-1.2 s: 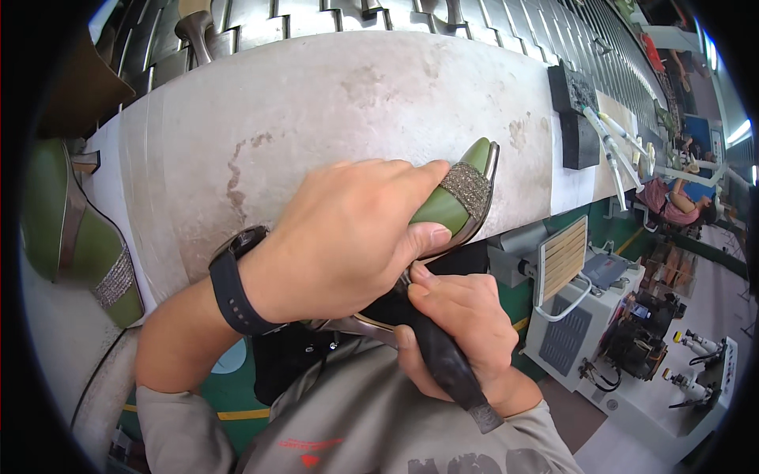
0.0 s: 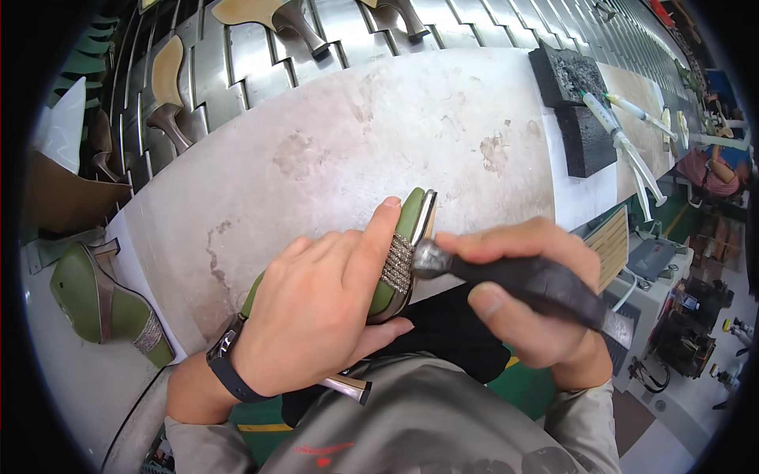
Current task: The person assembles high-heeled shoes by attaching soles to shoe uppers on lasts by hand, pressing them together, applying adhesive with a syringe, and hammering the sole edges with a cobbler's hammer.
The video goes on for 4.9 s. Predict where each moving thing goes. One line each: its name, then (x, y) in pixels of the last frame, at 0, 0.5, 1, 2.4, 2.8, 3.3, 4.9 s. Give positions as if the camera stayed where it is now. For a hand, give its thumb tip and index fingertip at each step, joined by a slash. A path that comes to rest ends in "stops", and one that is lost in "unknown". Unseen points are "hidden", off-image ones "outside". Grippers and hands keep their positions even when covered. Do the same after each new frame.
high-heeled shoe on green last: (356, 284) (352, 296) (349, 297) (338, 297) (326, 296) (340, 283) (265, 300)
cobbler's hammer: (522, 282) (519, 281) (453, 392) (398, 401) (368, 411) (511, 232) (428, 397)
left hand: (391, 322)/(392, 194) (387, 326)/(389, 195) (391, 320)/(388, 194) (363, 278)/(355, 223) (358, 277)/(351, 221) (378, 296)/(348, 208) (341, 333)/(286, 339)
right hand: (470, 288)/(466, 243) (472, 290)/(464, 246) (421, 365)/(417, 337) (382, 361)/(377, 353) (338, 386)/(326, 368) (459, 209)/(456, 189) (397, 391)/(389, 372)

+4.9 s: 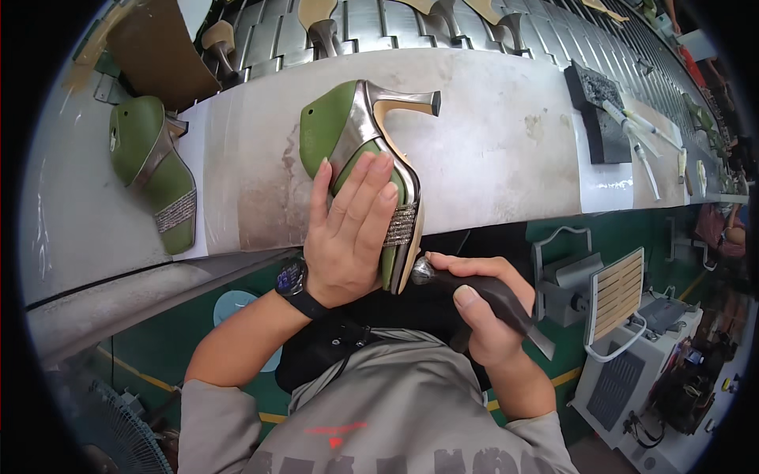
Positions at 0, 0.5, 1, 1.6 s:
high-heeled shoe on green last: (370, 166) (360, 166) (362, 170) (359, 178)
cobbler's hammer: (486, 296) (488, 253) (461, 334) (484, 204)
left hand: (409, 236)/(392, 180) (389, 228)/(389, 196) (399, 237)/(384, 196) (390, 255)/(388, 223)
right hand: (458, 286)/(454, 264) (442, 266)/(444, 220) (423, 340)/(423, 301) (470, 225)/(461, 193)

